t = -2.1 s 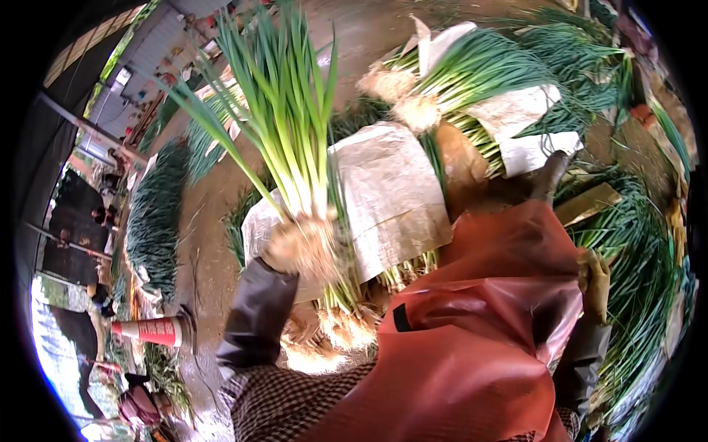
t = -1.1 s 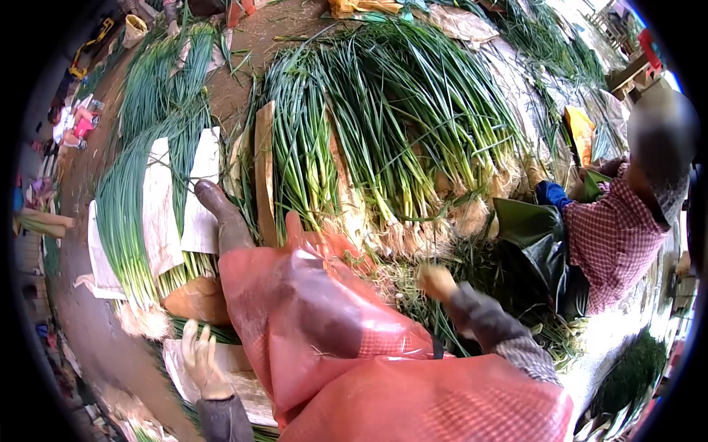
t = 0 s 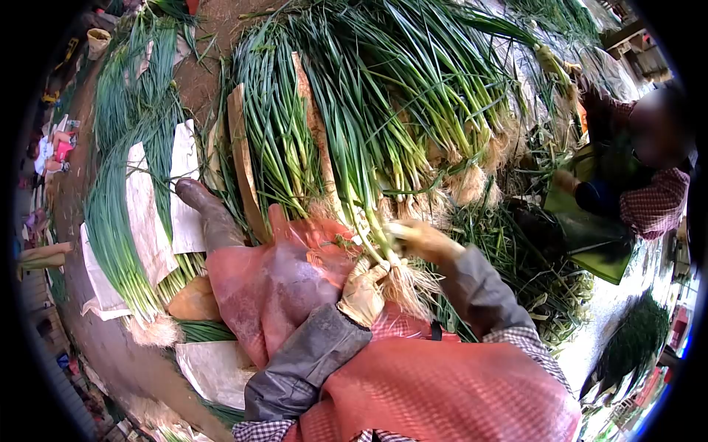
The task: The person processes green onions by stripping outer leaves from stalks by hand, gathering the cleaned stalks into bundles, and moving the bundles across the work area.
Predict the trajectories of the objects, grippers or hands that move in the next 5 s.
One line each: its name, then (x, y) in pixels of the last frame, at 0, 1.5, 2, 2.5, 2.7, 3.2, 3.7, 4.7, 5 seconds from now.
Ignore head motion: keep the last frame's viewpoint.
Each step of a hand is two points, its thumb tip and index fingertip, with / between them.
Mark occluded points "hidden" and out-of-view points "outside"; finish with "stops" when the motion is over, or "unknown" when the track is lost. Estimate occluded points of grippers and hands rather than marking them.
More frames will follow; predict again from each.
bundle of green onions: (356, 193) (341, 194) (363, 201) (361, 205) (355, 195) (297, 191) (338, 201) stops
left hand: (383, 265)/(391, 252) (379, 298)/(399, 287) (399, 302)/(417, 294) (388, 285)/(403, 281) (373, 273)/(395, 260) (383, 275)/(376, 266) (393, 258)/(403, 255) (409, 281)/(410, 262) (406, 279)/(409, 269)
right hand: (389, 227)/(385, 242) (371, 208)/(369, 215) (405, 283)/(395, 277) (425, 301)/(440, 305) (489, 295)/(487, 288) (417, 182)/(412, 182) (427, 225)/(422, 231) (416, 265)/(410, 230) (494, 248)/(486, 242)

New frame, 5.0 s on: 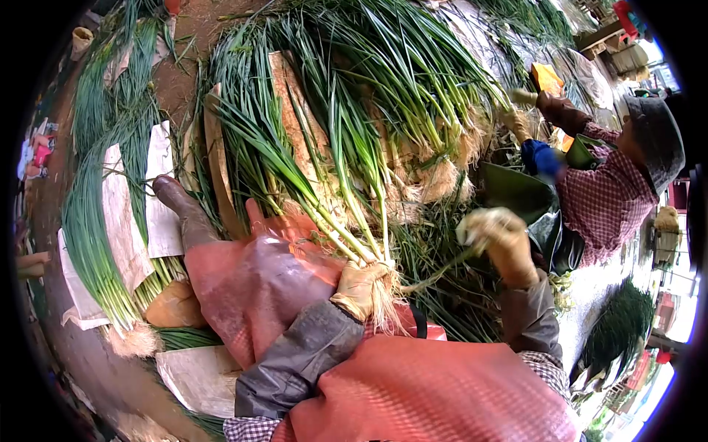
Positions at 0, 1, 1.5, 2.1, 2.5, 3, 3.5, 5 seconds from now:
bundle of green onions: (319, 197) (320, 207) (290, 195) (308, 205) (287, 192) (280, 194) (301, 200) (269, 186)
left hand: (385, 269)/(387, 259) (373, 286)/(390, 265) (374, 256)/(371, 242) (372, 261)/(381, 252) (328, 272)/(333, 242) (361, 258)/(360, 244) (377, 267)/(375, 251) (337, 265)/(335, 239)
right hand: (471, 229)/(462, 225) (445, 242)/(446, 245) (373, 216)/(378, 217) (373, 227)/(371, 232) (455, 309)/(458, 306) (372, 199)/(377, 204) (446, 284)/(453, 280) (367, 152)/(375, 154)

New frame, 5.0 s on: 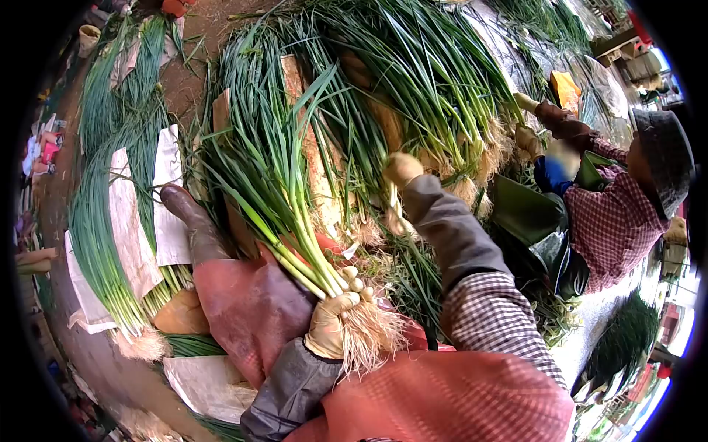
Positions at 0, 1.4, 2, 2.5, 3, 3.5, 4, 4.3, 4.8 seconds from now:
bundle of green onions: (282, 215) (318, 226) (292, 218) (314, 221) (308, 215) (319, 213) (322, 211) (341, 218) (319, 223)
left hand: (354, 301)/(352, 272) (350, 298)/(375, 270) (358, 292)/(358, 276) (382, 283)/(385, 268) (378, 287)/(378, 271) (377, 286)/(375, 266) (389, 270)/(395, 260) (395, 270)/(400, 262) (381, 291)/(386, 282)
right hand: (384, 168)/(392, 170) (433, 268)/(443, 263) (407, 210)/(412, 210) (409, 259)/(406, 267) (423, 248)/(422, 254) (441, 273)/(438, 283) (386, 279)/(379, 269) (403, 258)/(397, 257) (371, 257)/(372, 251)

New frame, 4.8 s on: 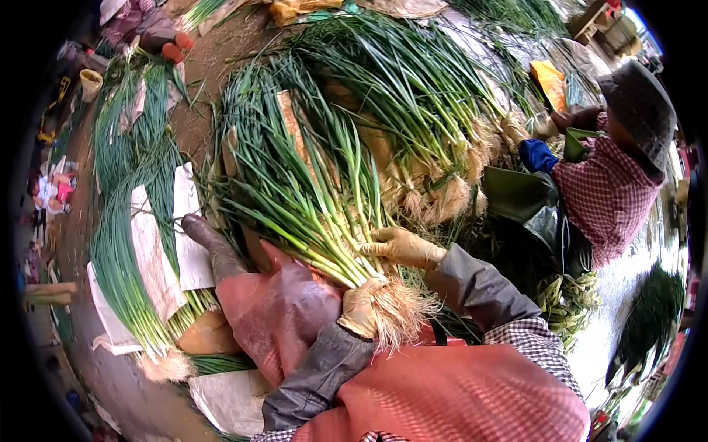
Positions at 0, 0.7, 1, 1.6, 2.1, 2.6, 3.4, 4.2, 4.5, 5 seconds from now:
bundle of green onions: (321, 227) (325, 229) (309, 228) (325, 220) (319, 226) (313, 232) (323, 229) (320, 232) (325, 239) (83, 404)
left hand: (381, 280)/(385, 273) (375, 282)/(381, 266) (374, 287)/(384, 274) (348, 292)/(375, 267) (340, 306)/(368, 271) (374, 278)/(378, 263) (373, 281)/(386, 270) (359, 293)/(373, 281) (341, 315)/(352, 284) (232, 406)/(225, 373)
right hand: (368, 250)/(371, 249) (411, 259)/(408, 262) (390, 241)/(387, 231) (372, 232)/(366, 236) (456, 287)/(459, 288) (385, 228)/(385, 230) (384, 248)/(381, 254) (370, 270)/(372, 268) (397, 293)/(385, 278) (351, 261)/(352, 270)

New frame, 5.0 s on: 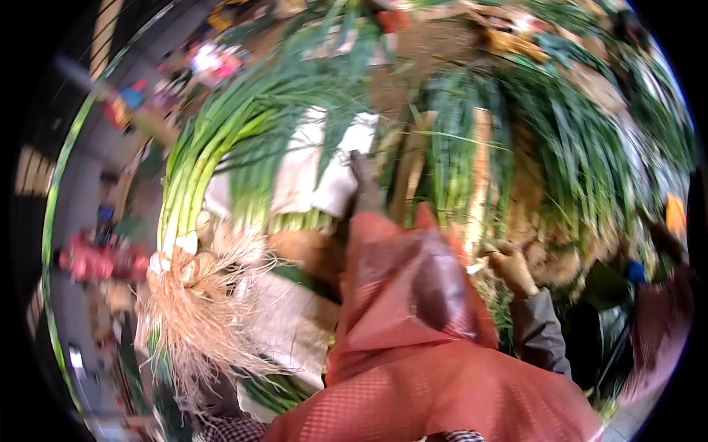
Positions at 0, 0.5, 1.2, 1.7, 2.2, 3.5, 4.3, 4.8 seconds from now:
bundle of green onions: (194, 177) (242, 374) hidden hidden hidden hidden hidden hidden
bundle of green onions: hidden hidden hidden (510, 169) (503, 191) (529, 215) (537, 218) (518, 215)
left hand: (351, 275)/(364, 251) (283, 406)/(278, 402) (291, 327)/(285, 315) (454, 219)/(454, 208) (492, 258)/(495, 250) (503, 291)/(508, 291) (503, 296)/(504, 296) (504, 303)/(504, 299)
right hand: (489, 248)/(484, 256) (498, 269)/(495, 271) (511, 258)/(517, 260) (539, 273)/(536, 279) (498, 224)/(501, 222) (547, 389)/(547, 387) (576, 276)/(567, 277) (509, 260)/(513, 264)

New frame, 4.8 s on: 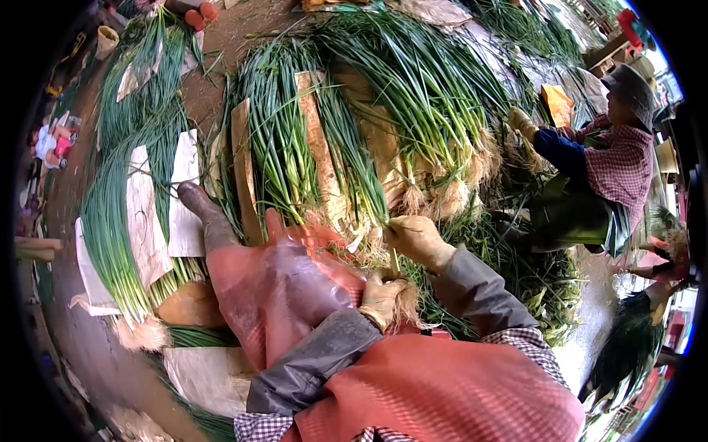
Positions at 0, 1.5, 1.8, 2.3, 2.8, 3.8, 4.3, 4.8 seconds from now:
bundle of green onions: (367, 199) (305, 182) (300, 189) (330, 199) (331, 200) (340, 200) (365, 193) (342, 176)
left hand: (403, 278)/(401, 273) (351, 256)/(352, 250) (345, 246)/(349, 238) (375, 258)/(376, 244) (372, 262)/(375, 249) (393, 276)/(395, 257) (391, 272)/(400, 259) (393, 262)/(395, 253)
right hand: (385, 233)/(393, 234) (379, 205)/(379, 203) (366, 204)/(368, 205) (388, 221)/(385, 226) (413, 226)/(408, 232) (426, 267)/(427, 263) (438, 277)/(442, 282) (421, 173)/(420, 174)

